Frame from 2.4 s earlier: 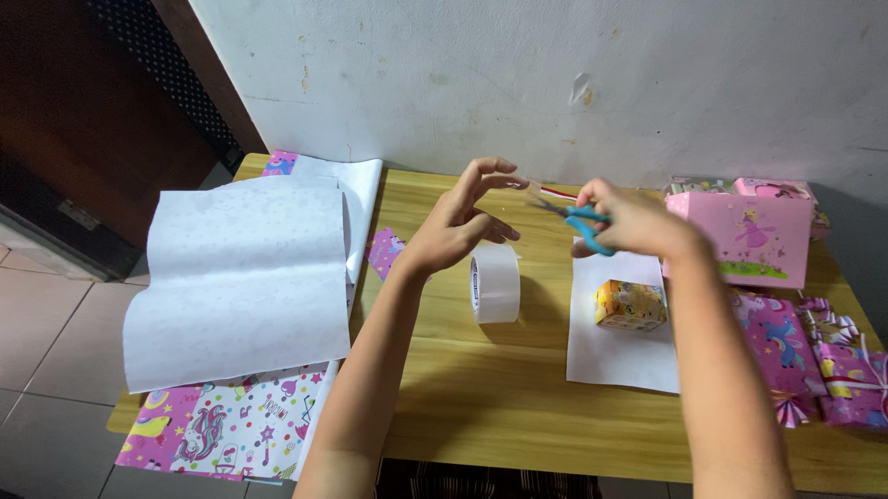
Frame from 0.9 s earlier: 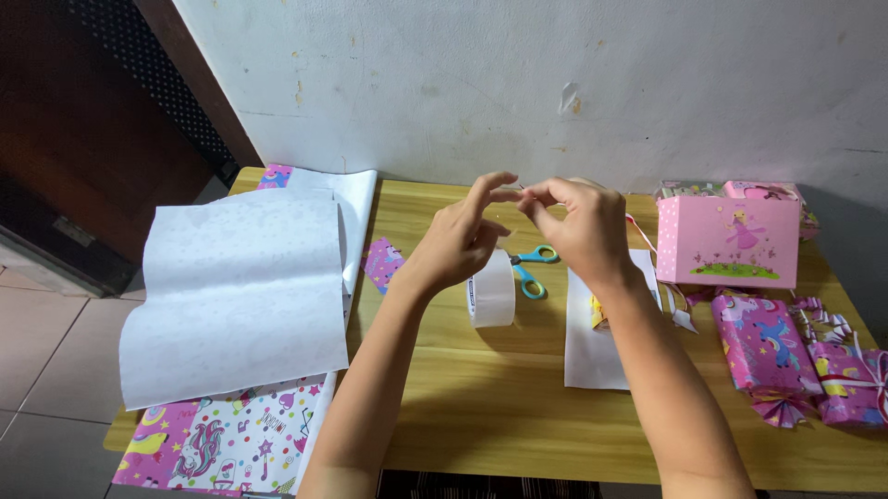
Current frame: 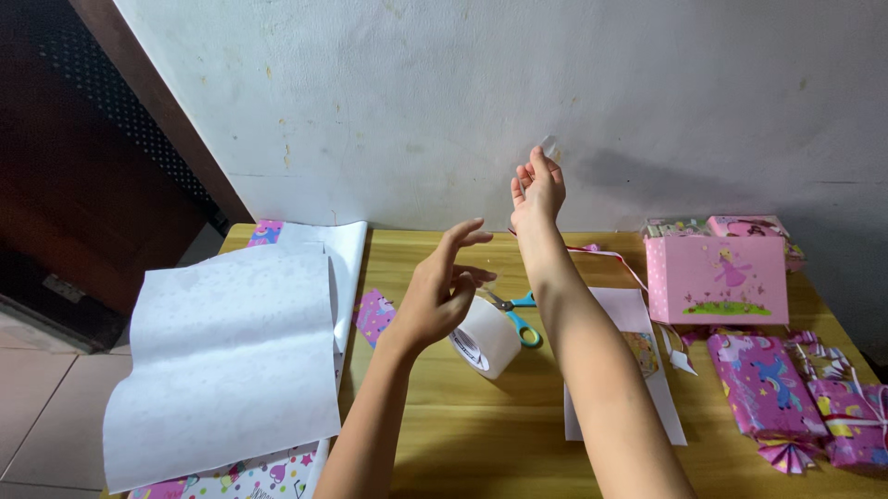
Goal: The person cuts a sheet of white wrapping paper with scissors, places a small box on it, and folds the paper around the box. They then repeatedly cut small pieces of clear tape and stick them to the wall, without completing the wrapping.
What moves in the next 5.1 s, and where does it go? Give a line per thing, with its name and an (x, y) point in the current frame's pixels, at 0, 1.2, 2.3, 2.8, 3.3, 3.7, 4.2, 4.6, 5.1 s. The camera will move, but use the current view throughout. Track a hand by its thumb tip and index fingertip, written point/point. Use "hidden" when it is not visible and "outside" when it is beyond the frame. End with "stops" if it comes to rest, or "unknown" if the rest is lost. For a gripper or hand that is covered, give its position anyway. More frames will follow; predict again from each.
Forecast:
blue-handled scissors: (513, 312) (513, 312) (513, 312) (513, 312) (513, 312) (513, 312) (513, 312) (518, 307) (554, 291)
left hand: (460, 283)/(479, 220) (459, 285)/(480, 224) (463, 284)/(486, 231) (473, 298)/(453, 262) (493, 320)/(477, 293) (486, 326)/(486, 276) (472, 325)/(472, 268) (469, 325)/(470, 269) (465, 329)/(476, 275)
right hand: (538, 147)/(538, 159) (535, 150)/(534, 165) (501, 275)/(508, 278) (503, 277)/(508, 280) (507, 271)/(510, 278) (507, 273)/(510, 276) (533, 275)/(533, 242) (537, 327)/(533, 297) (563, 312)/(549, 286)

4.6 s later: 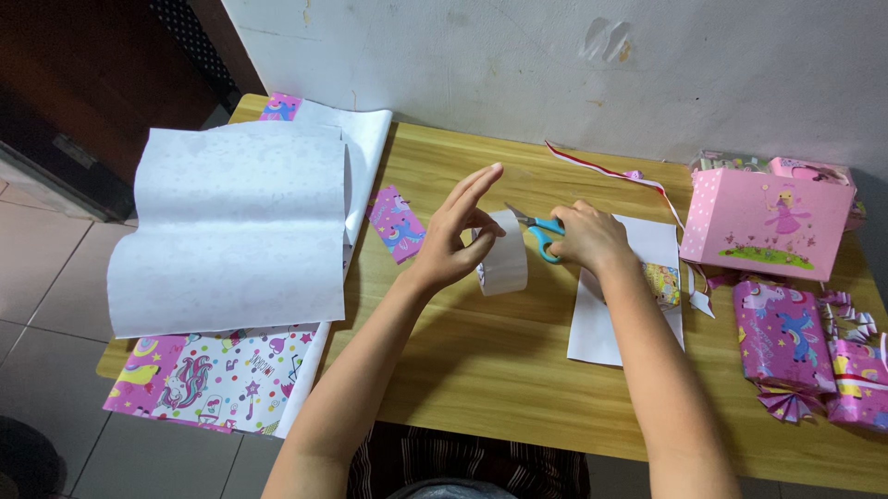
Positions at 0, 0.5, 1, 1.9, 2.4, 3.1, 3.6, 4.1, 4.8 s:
blue-handled scissors: (538, 229) (583, 211) (586, 220) (579, 217) (572, 215) (570, 214) (555, 222) (532, 227) (534, 237)
left hand: (487, 233)/(498, 169) (483, 237)/(504, 176) (487, 239)/(514, 182) (486, 245)/(515, 184) (487, 247)/(515, 183) (491, 245)/(513, 178) (486, 236)/(492, 164) (486, 237)/(495, 166) (489, 243)/(501, 170)
right hand: (555, 252)/(554, 221) (587, 235)/(577, 207) (605, 256)/(564, 207) (596, 245)/(572, 216) (596, 235)/(563, 210) (581, 242)/(563, 215) (563, 247)/(569, 209) (542, 244)/(546, 213) (517, 179)/(493, 164)

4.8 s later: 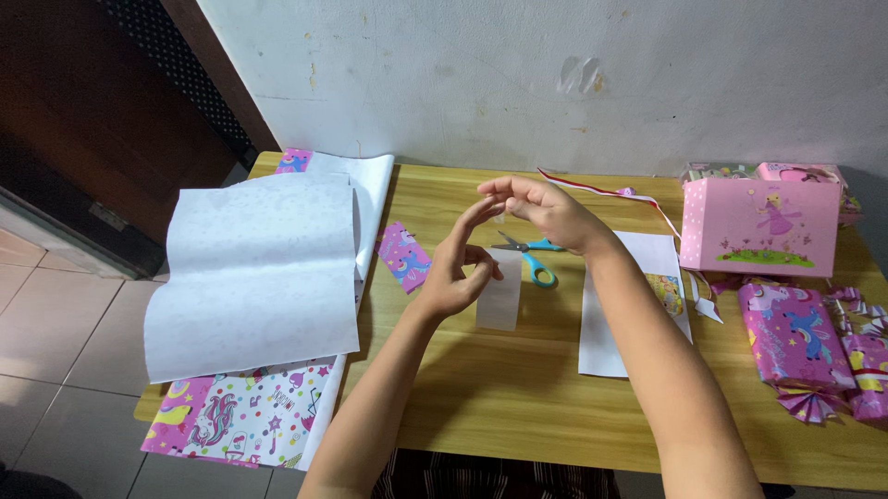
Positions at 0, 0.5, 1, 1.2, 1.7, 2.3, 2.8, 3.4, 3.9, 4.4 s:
small piece of clear tape: (498, 213) (504, 206) (532, 195) (558, 142) (548, 72) (545, 72) stops
left hand: (484, 264)/(488, 197) (490, 263)/(489, 199) (493, 255)/(476, 191) (480, 239)/(457, 184) (477, 239)/(453, 190) (476, 243)/(453, 195) (476, 250)/(463, 195) (488, 264)/(482, 203) (498, 260)/(500, 237) (495, 265)/(512, 228)
right hand: (505, 204)/(483, 192) (516, 212)/(514, 203) (543, 191)/(546, 189) (557, 138)/(558, 141) (545, 77)/(544, 91) (546, 69)/(544, 94) (531, 103)/(534, 119) (516, 232)/(513, 231) (531, 221)/(523, 228) (528, 213)/(519, 221)

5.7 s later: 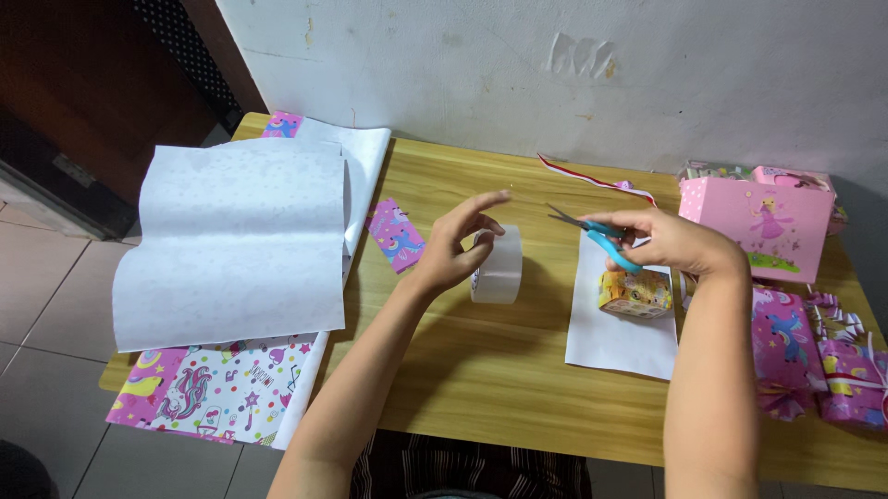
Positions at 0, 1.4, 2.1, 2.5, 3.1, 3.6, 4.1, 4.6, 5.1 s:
blue-handled scissors: (597, 233) (569, 220) (562, 222) (556, 222) (567, 215) (534, 233) stops
small piece of clear tape: hidden hidden hidden hidden (502, 187) (503, 191) (514, 190) (520, 192) (629, 106)
left hand: (485, 238)/(505, 196) (488, 242)/(511, 196) (489, 242)/(513, 195) (489, 243)/(513, 194) (489, 240)/(494, 178) (489, 241)/(489, 176) (491, 243)/(496, 180) (495, 241)/(497, 179) (491, 233)/(483, 164)
right hand: (614, 263)/(583, 223) (582, 245)/(555, 218) (576, 246)/(550, 219) (570, 249)/(546, 221) (579, 235)/(571, 208) (541, 249)/(549, 224) (519, 175)/(506, 172) (524, 192)/(529, 191) (623, 106)/(623, 115)

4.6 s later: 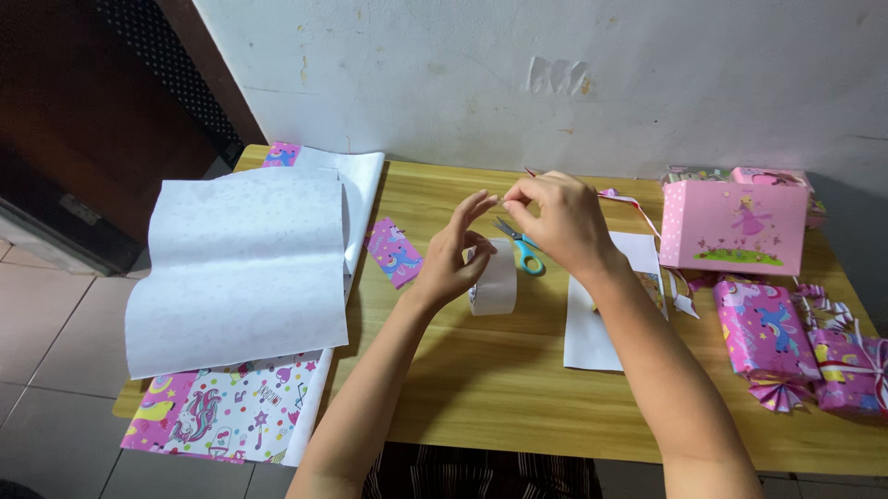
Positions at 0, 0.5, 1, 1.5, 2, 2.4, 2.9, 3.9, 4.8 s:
small piece of clear tape: (499, 201) (597, 119) (598, 76) (591, 76) stops
left hand: (485, 250)/(483, 192) (481, 242)/(469, 178) (478, 244)/(465, 184) (478, 248)/(466, 185) (479, 248)/(468, 186) (478, 243)/(467, 183) (484, 250)/(473, 189) (504, 280)/(493, 214) (501, 267)/(489, 206)
right hand: (508, 202)/(512, 200) (597, 118)/(598, 126) (597, 83)/(595, 97) (594, 71)/(589, 98) (609, 86)/(601, 120) (520, 199)/(507, 201) (498, 232)/(498, 231) (502, 238)/(506, 237) (519, 205)/(510, 211)

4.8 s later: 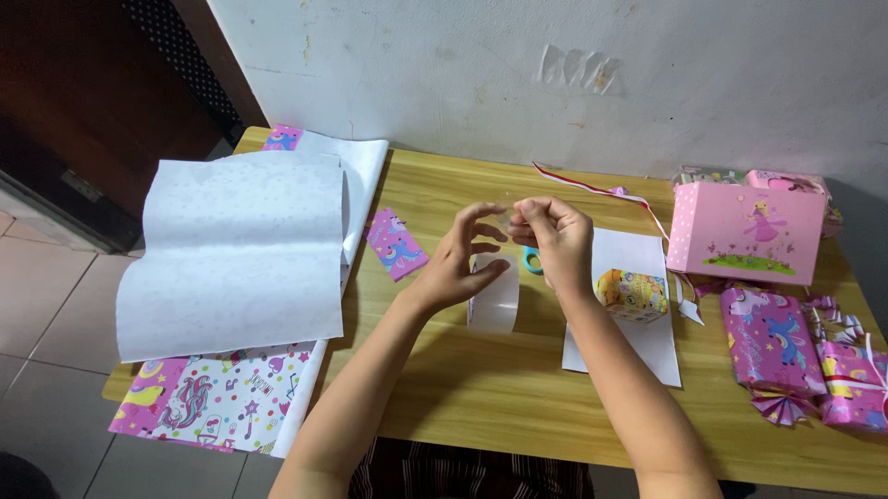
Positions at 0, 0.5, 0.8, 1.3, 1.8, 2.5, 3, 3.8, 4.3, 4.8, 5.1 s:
blue-handled scissors: (530, 254) (530, 254) (530, 254) (530, 254) (525, 242) (593, 235) (574, 230) (571, 230) stops
left hand: (506, 266)/(497, 203) (504, 267)/(502, 190) (504, 265)/(499, 186) (505, 263)/(496, 184) (491, 254)/(492, 190) (473, 259)/(499, 199) (477, 261)/(503, 201) stops
right hand: (527, 202)/(518, 209) (525, 205)/(512, 202) (524, 208)/(510, 199) (525, 203)/(521, 189) (534, 263)/(540, 246) (616, 264)/(584, 224) (597, 252)/(560, 223) (587, 248)/(561, 226) (586, 248)/(560, 226) stops

